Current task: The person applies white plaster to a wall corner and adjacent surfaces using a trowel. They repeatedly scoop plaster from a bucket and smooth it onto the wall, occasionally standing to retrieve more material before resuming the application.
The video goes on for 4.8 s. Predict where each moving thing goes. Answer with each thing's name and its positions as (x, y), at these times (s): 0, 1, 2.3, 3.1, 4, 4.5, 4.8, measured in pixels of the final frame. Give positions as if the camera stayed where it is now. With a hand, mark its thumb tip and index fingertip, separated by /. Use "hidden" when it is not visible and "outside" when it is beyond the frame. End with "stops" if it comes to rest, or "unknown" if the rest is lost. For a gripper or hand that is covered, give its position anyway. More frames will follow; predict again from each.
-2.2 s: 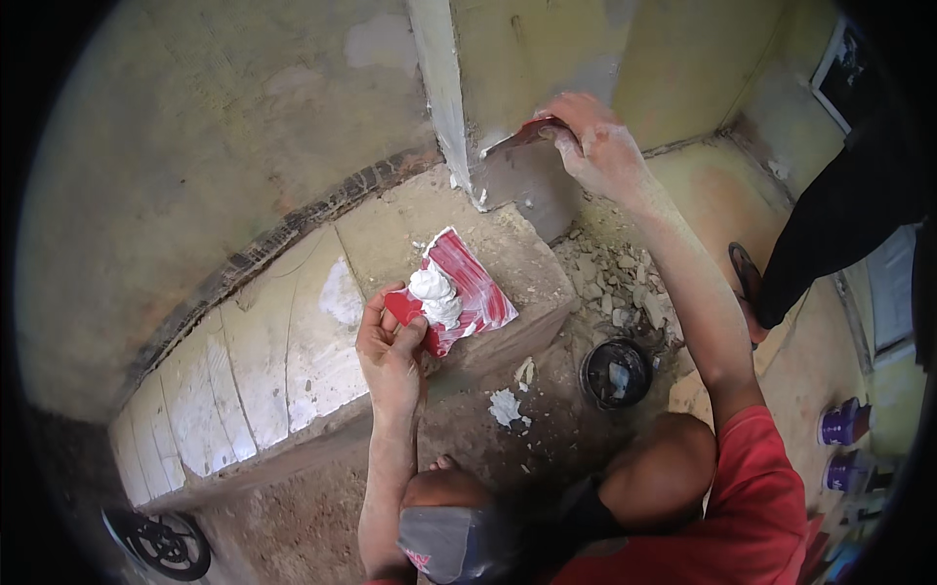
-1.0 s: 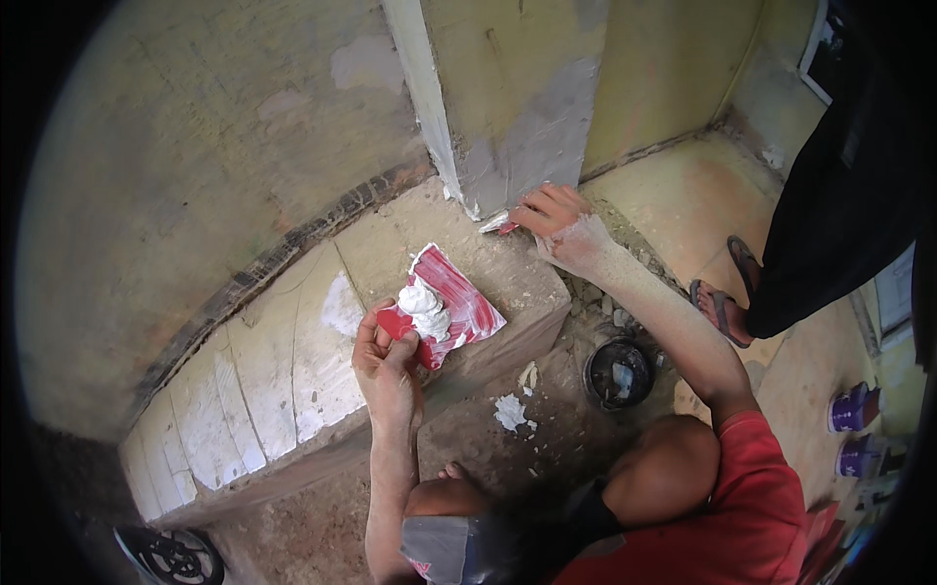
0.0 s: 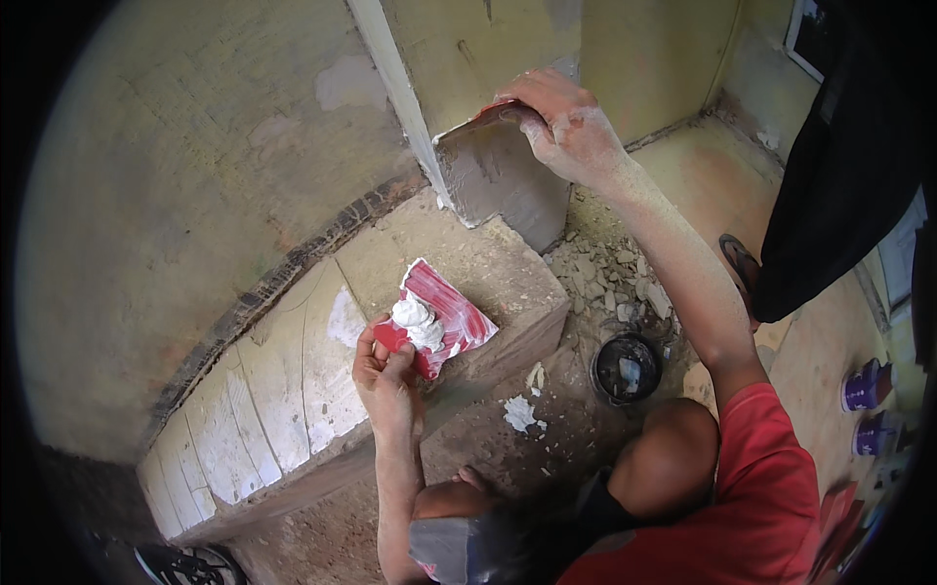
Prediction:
red plastic putty scraper: (436, 319) (452, 312) (420, 312) (364, 300) (365, 342) (376, 341) (375, 338)
red plastic putty scraper: (476, 121) (457, 131) (446, 183) (358, 309) (424, 151) (438, 151) (440, 162)
left hand: (407, 347)/(386, 316) (419, 339)/(401, 307) (401, 338)/(378, 312) (364, 334)/(341, 305) (360, 369)/(345, 343) (374, 371)/(356, 341) (372, 366)/(355, 338)
right hand: (523, 125)/(501, 108) (482, 106)/(464, 95) (491, 189)/(456, 169) (417, 324)/(359, 314) (416, 141)/(431, 128) (425, 145)/(437, 128) (426, 143)/(443, 135)

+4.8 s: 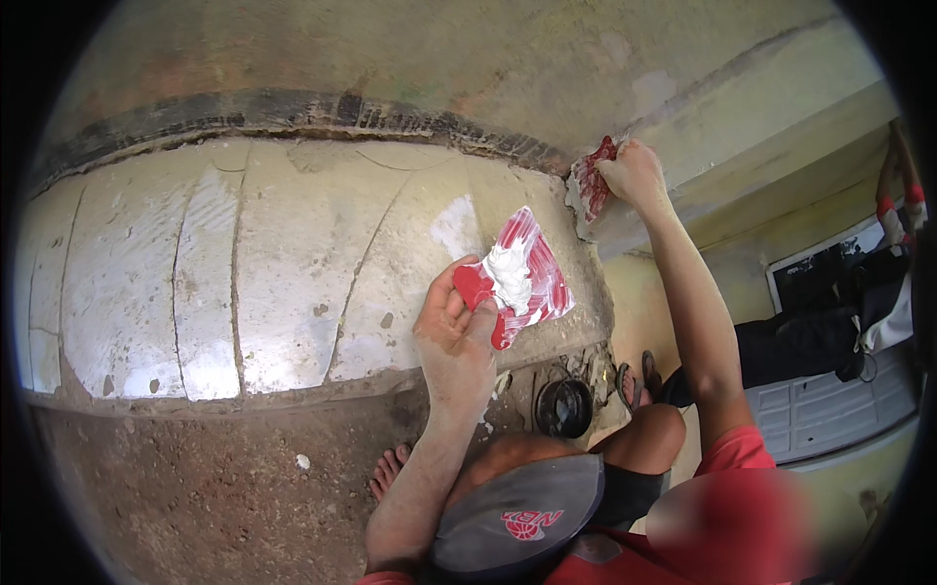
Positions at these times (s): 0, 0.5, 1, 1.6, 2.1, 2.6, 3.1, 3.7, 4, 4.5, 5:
red plastic putty scraper: (518, 278) (523, 277) (524, 287) (526, 287) stops
red plastic putty scraper: (596, 177) (605, 167) (633, 147) (653, 211) (616, 191) (609, 257) (715, 169) (657, 221) (635, 244) (622, 246) (608, 252)
left hand: (490, 304)/(470, 260) (498, 298)/(479, 255) (498, 308)/(478, 265) (500, 310)/(484, 267) stops
right hand: (609, 160)/(613, 164) (613, 155)/(624, 150) (635, 129)/(641, 128) (665, 199)/(678, 205) (624, 174)/(632, 170) (640, 257)/(644, 249) (739, 182)/(742, 178) (678, 212)/(680, 218) (651, 244)/(648, 247) (635, 246)/(634, 249) (628, 259)/(634, 254)

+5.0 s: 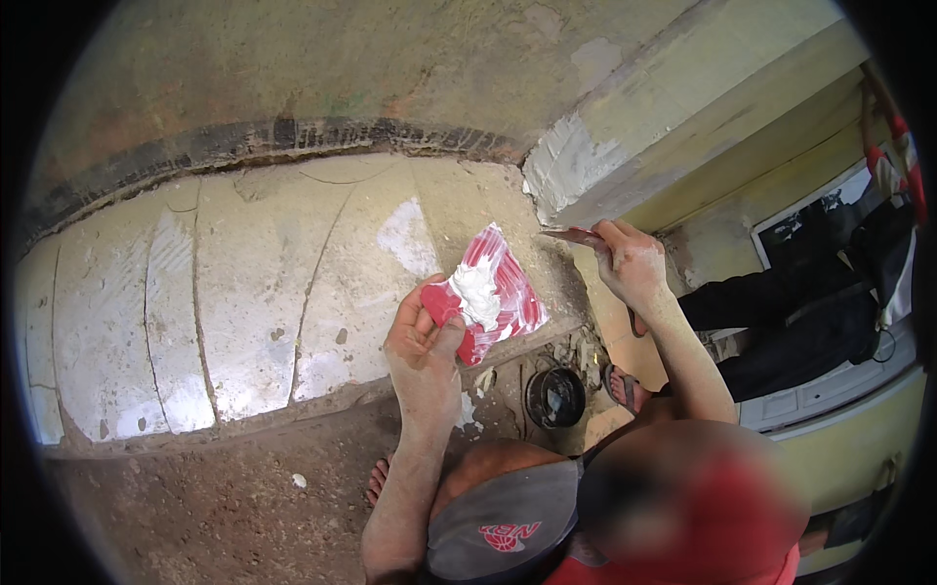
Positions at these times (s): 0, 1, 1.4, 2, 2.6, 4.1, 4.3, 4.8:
red plastic putty scraper: (486, 294) (492, 297) (497, 299) (496, 297) (511, 289) (609, 348) (588, 350) (533, 425)
red plastic putty scraper: (575, 237) (586, 184) (532, 171) (550, 134) (661, 270) (634, 311) (636, 283) (596, 313)
left hand: (459, 319)/(441, 278) (464, 320)/(447, 280) (469, 323)/(453, 280) (467, 323)/(454, 280) (481, 308)/(469, 270) (602, 345)/(604, 325) (579, 349)/(582, 337) (519, 429)/(518, 409)
right hand: (597, 242)/(603, 236) (599, 177)/(608, 178) (534, 158)/(541, 151) (563, 132)/(571, 126) (683, 301)/(693, 291) (628, 332)/(640, 317) (629, 303)/(642, 290) (594, 331)/(601, 318)

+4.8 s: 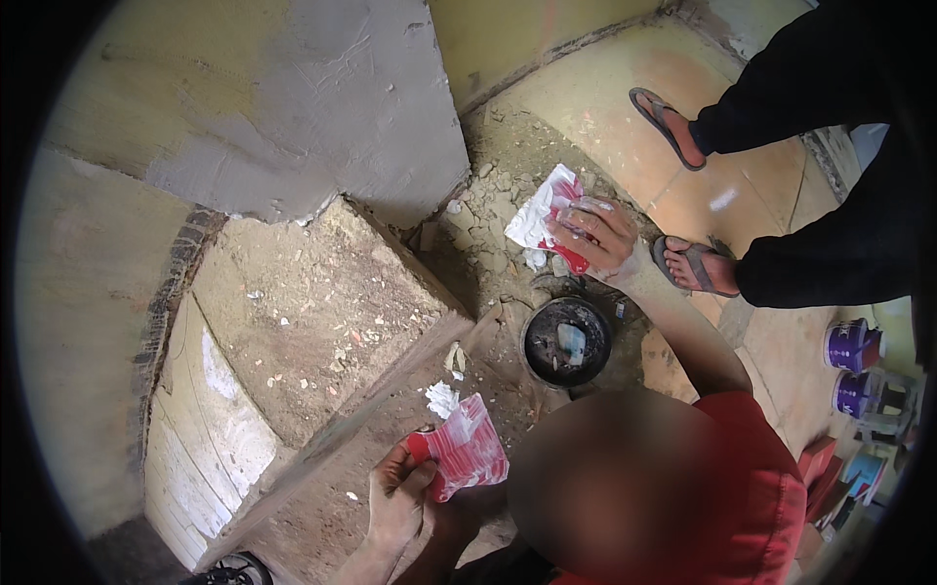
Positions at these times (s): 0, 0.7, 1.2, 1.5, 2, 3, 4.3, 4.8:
red plastic putty scraper: (461, 449) (525, 358) (511, 389) (502, 394) (505, 391) (512, 387) (503, 392) (497, 384)
red plastic putty scraper: (549, 216) (436, 213) (448, 225) (381, 190) (385, 183) outside hidden (396, 15)
left hand: (432, 464)/(434, 436) (506, 378)/(505, 359) (494, 410)/(491, 396) (484, 416)/(481, 403) (489, 414)/(487, 400) (493, 412)/(491, 396) (483, 414)/(478, 406) (479, 408)/(474, 397)
right hand: (566, 241)/(553, 226) (472, 202)/(458, 199) (469, 223)/(464, 218) (401, 182)/(398, 178) (424, 154)/(413, 158) outside outside outside

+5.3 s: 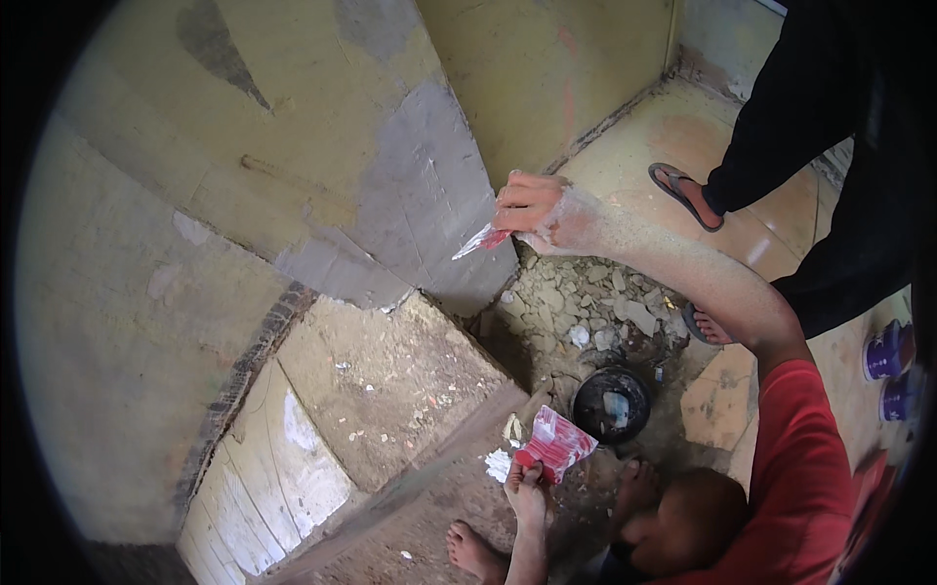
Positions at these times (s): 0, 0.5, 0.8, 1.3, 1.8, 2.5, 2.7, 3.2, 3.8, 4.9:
red plastic putty scraper: (482, 240) (393, 74) (482, 298) (407, 264) (523, 278) (496, 222) (513, 296) (441, 184) (481, 299) hidden
left hand: (538, 466)/(536, 457) (534, 465)/(528, 452) (536, 466)/(531, 450) (523, 464)/(517, 451) (526, 473)/(520, 460) (541, 479)/(538, 469) (543, 470)/(541, 459) stops
right hand: (517, 231)/(504, 230) (458, 83)/(431, 74) (508, 285)/(498, 288) (451, 236)/(434, 243) (555, 270)/(538, 270) (522, 232)/(516, 230) (533, 292)/(525, 289) (482, 161)/(467, 159) (501, 294)/(493, 294) unknown

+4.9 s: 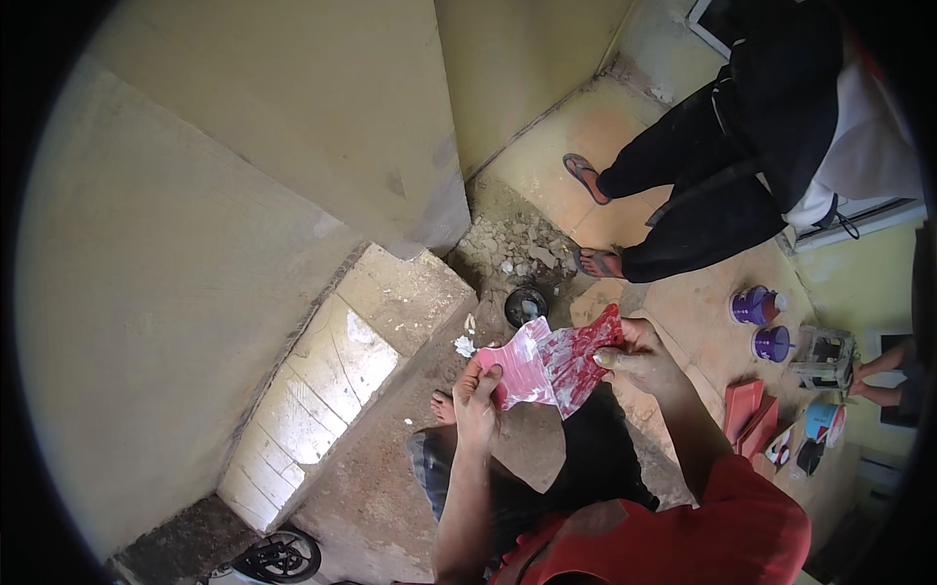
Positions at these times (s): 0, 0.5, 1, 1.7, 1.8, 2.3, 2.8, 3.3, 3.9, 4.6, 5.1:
red plastic putty scraper: (517, 367) outside outside outside (773, 582) (814, 561) (825, 537) (844, 501) (835, 456) (833, 424) (830, 430)
red plastic putty scraper: (580, 358) (668, 578) outside outside outside outside (814, 570) (848, 523) (842, 451) (830, 430) (836, 425)
left hand: (498, 369)/(503, 353) outside/(582, 573) outside outside/(771, 584) (775, 581)/(780, 574) (816, 558)/(818, 555) (825, 537)/(826, 534) (841, 506)/(842, 505) (833, 460)/(834, 458) (834, 424)/(832, 421) (830, 430)/(829, 427)
right hand: (595, 351)/(588, 347) (683, 573)/(683, 564) outside outside outside outside (810, 577)/(816, 572) (846, 527)/(849, 524) (843, 454)/(845, 448) (832, 431)/(833, 427) (837, 427)/(839, 421)

